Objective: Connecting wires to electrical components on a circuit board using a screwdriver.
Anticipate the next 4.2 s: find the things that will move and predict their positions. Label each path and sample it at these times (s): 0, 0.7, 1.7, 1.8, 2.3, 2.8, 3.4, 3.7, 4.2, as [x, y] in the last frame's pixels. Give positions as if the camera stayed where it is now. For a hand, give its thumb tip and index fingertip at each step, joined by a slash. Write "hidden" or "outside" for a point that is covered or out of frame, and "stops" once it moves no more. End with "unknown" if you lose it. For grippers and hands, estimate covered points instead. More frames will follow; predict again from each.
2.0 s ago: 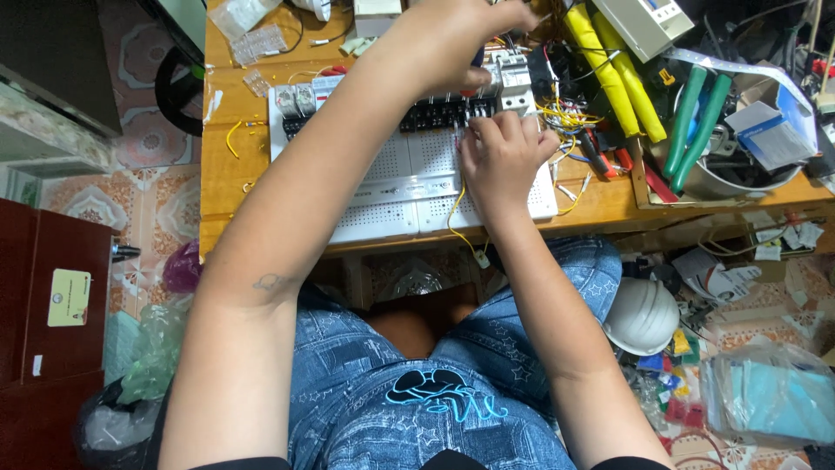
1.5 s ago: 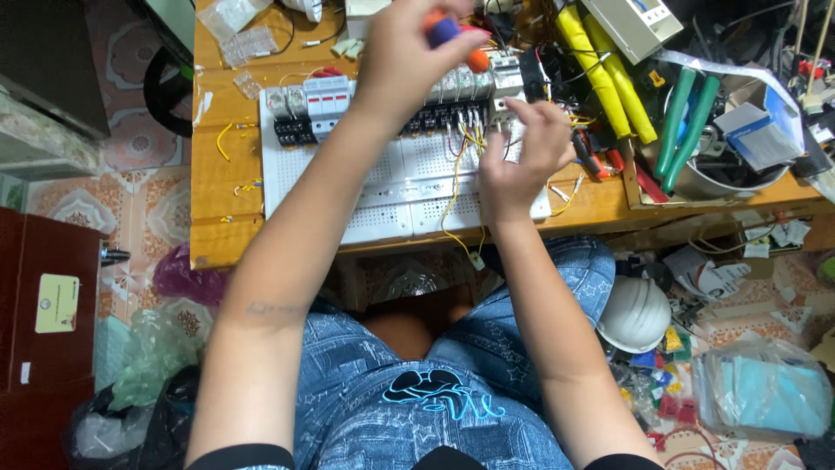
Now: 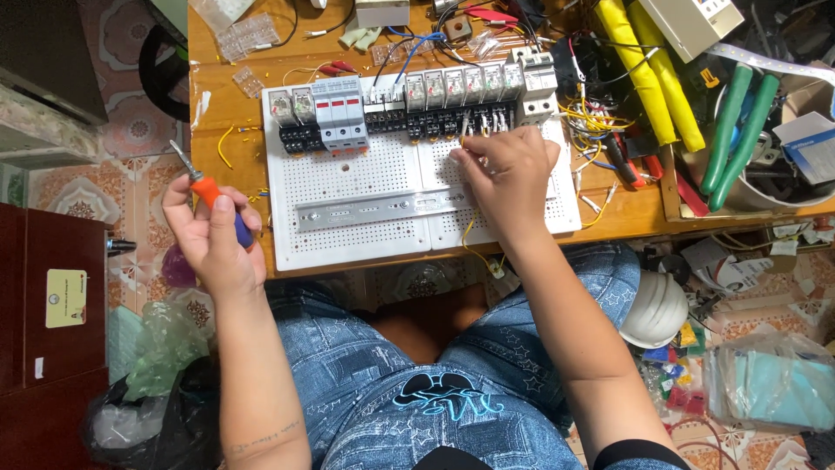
orange and blue screwdriver: [209, 193] [213, 193] [218, 195] [218, 194] [228, 205] [430, 144] [446, 93] [472, 79] hidden
left hand: [222, 198]/[186, 185] [226, 198]/[192, 183] [230, 198]/[196, 183] [231, 198]/[198, 183] [247, 209]/[207, 190] [423, 156]/[419, 143] [461, 95]/[456, 52] [484, 82]/[490, 43] [502, 68]/[491, 27]
right hand: [459, 143]/[466, 141] [480, 151]/[479, 160] [480, 151]/[474, 158] [479, 148]/[475, 153] [472, 155]/[472, 155] [483, 155]/[478, 159] [474, 158]/[479, 164] stops

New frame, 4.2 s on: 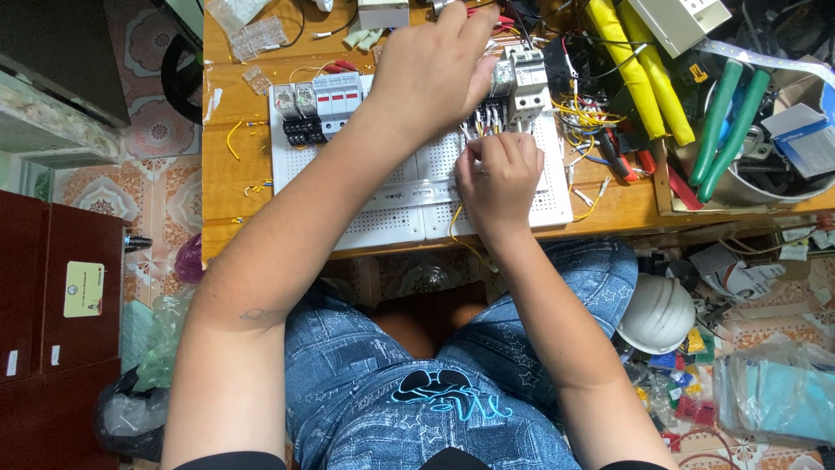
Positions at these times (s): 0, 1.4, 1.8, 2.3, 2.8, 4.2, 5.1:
left hand: [494, 62]/[483, 22] [499, 65]/[476, 49] [503, 68]/[484, 54] [501, 67]/[484, 53] [487, 65]/[479, 42] [486, 60]/[475, 38] [485, 55]/[496, 12]

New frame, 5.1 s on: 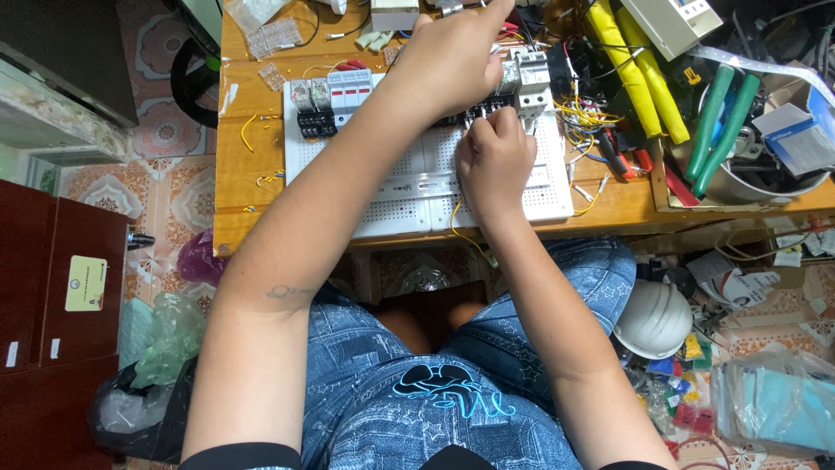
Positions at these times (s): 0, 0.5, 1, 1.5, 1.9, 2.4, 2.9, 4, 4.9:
orange and blue screwdriver: hidden hidden hidden hidden hidden hidden hidden [467, 70] [189, 145]
left hand: [492, 56]/[503, 15] [481, 71]/[498, 5] [489, 67]/[498, 12] [489, 68]/[482, 19] [472, 83]/[486, 50] [468, 71]/[492, 41] [469, 66]/[490, 53] [479, 76]/[478, 57] [198, 166]/[186, 142]
right hand: [473, 141]/[478, 145] [474, 140]/[479, 145] [473, 140]/[480, 145] [472, 140]/[478, 144] [472, 139]/[479, 145] [472, 138]/[479, 145] [471, 136]/[478, 144] [466, 135]/[477, 142] [553, 152]/[561, 154]

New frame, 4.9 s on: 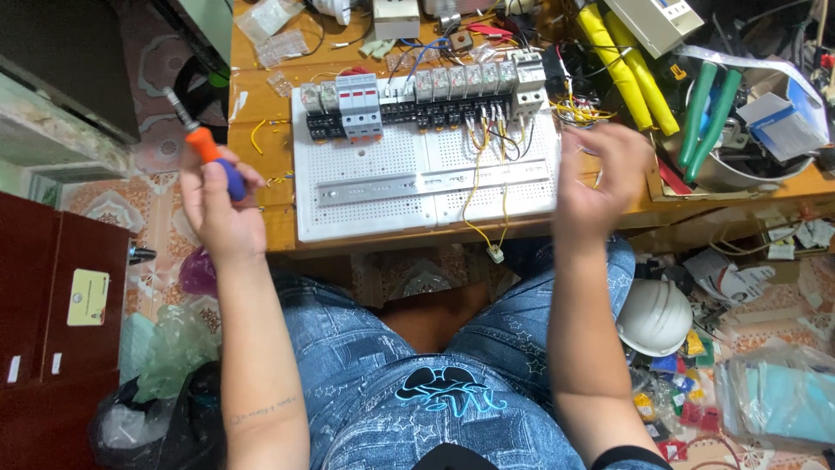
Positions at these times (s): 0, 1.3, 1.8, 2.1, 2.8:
orange and blue screwdriver: [205, 146] [241, 164] [246, 160] [252, 156] [253, 157]
left hand: [213, 167]/[202, 145] [243, 175]/[229, 160] [250, 173]/[235, 157] [253, 171]/[239, 156] [255, 171]/[242, 155]
right hand: [552, 142]/[560, 144] [495, 310]/[490, 290] [570, 123]/[563, 118] [575, 105]/[573, 112] [635, 37]/[638, 42]

